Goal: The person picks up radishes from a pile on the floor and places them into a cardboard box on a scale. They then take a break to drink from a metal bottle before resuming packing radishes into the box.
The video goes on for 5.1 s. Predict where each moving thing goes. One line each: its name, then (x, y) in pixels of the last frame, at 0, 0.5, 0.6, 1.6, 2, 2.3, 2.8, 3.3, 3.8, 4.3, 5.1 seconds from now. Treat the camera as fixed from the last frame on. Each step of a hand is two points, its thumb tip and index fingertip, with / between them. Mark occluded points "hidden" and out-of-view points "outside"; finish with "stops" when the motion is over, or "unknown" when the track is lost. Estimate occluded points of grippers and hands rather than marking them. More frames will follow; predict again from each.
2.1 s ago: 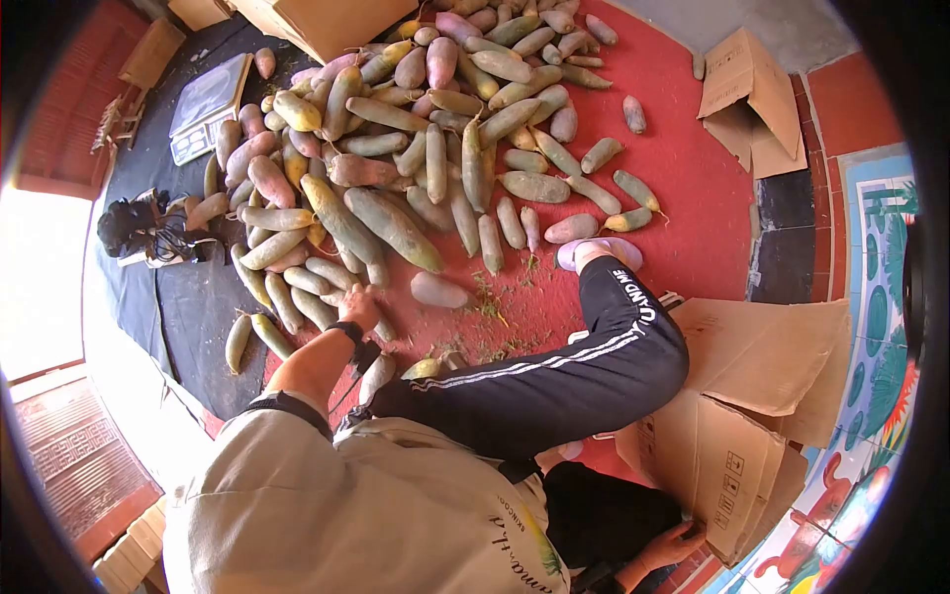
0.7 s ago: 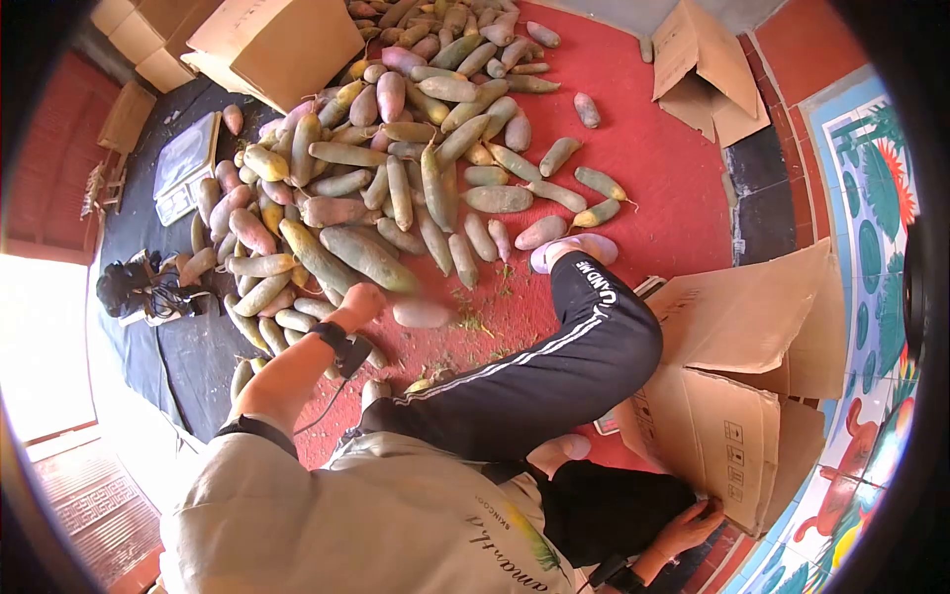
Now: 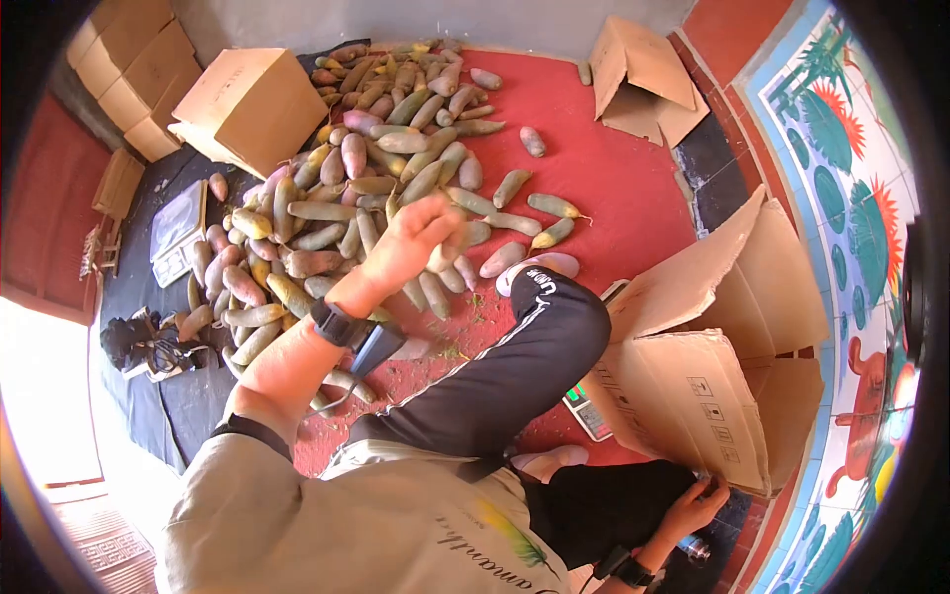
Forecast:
small pale green radish: (450, 247) (859, 246) (865, 307) hidden hidden hidden hidden hidden hidden hidden hidden
yellowish green radish: (303, 315) (303, 315) (303, 315) (303, 315) (303, 315) (303, 315) (303, 315) (313, 287) (316, 299) (391, 243) hidden
left hand: (459, 217)/(455, 238) (877, 244)/(867, 267) (878, 305)/(867, 322) (404, 275)/(403, 271) (320, 380)/(321, 378) (326, 378)/(327, 367) (345, 358)/(330, 338) (346, 348)/(333, 334) (335, 347)/(336, 350) (422, 301)/(429, 297) (706, 366)/(765, 327)

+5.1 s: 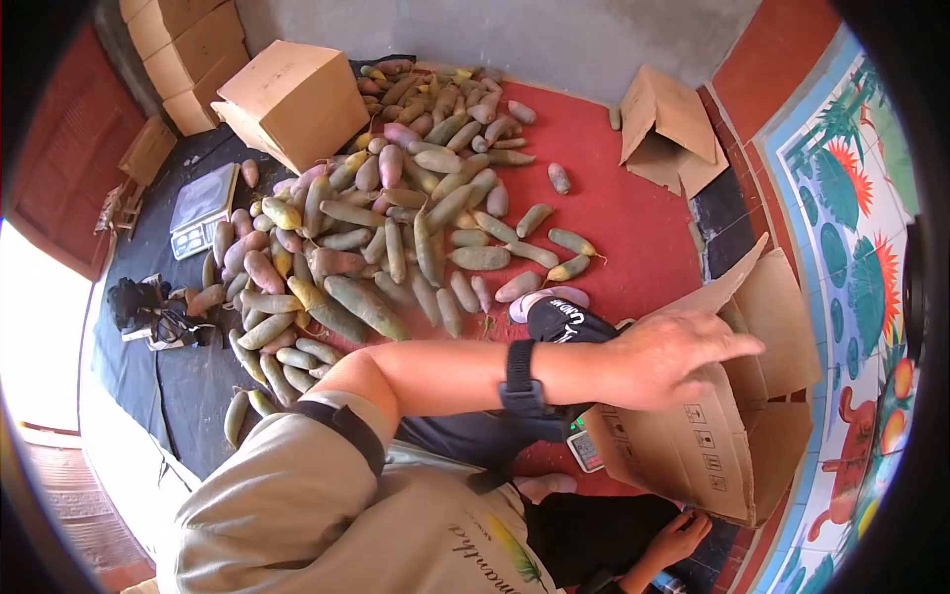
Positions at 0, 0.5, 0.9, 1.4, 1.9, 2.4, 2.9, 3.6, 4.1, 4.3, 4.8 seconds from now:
large long green radish: (365, 306) (365, 306) (365, 306) (365, 306) (356, 297) (359, 302) (357, 330) (416, 283) stops
plump dusty pink radish: (414, 356) (414, 356) (414, 356) (414, 356) (414, 356) (414, 356) (414, 356) (421, 352) (433, 357) (461, 318) (720, 316)
left hand: (707, 381)/(759, 345) (400, 338)/(402, 337) (335, 371)/(334, 368) (384, 328)/(395, 309) (390, 341)/(393, 333) (367, 367)/(373, 359) (370, 403)/(373, 395) (419, 368)/(411, 346) (434, 374)/(426, 364) (457, 321)/(462, 318) (693, 344)/(717, 280)

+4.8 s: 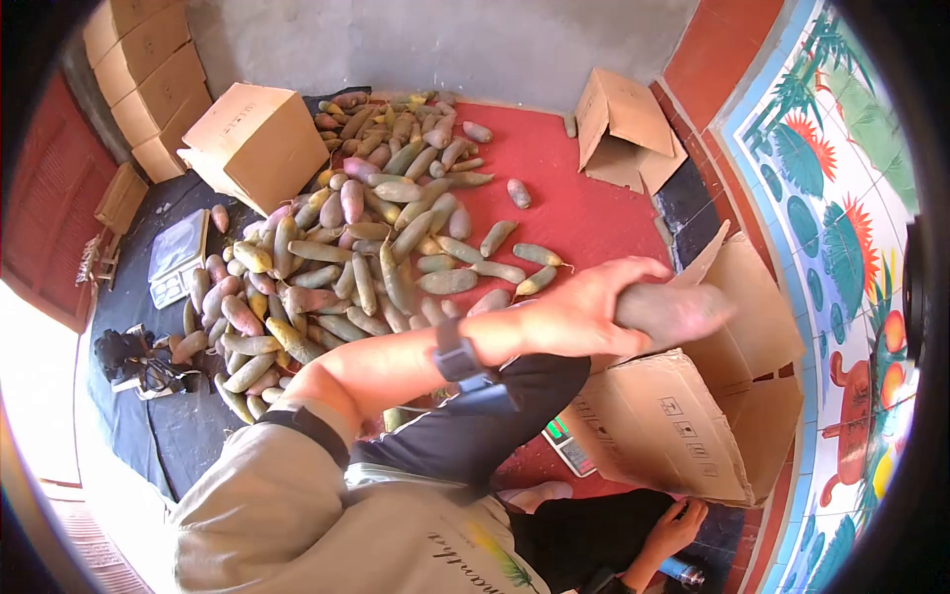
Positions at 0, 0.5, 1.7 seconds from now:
plump dusty pink radish: (672, 312) (731, 347) hidden
left hand: (645, 343)/(665, 277) (718, 367)/(753, 321) (422, 318)/(423, 312)

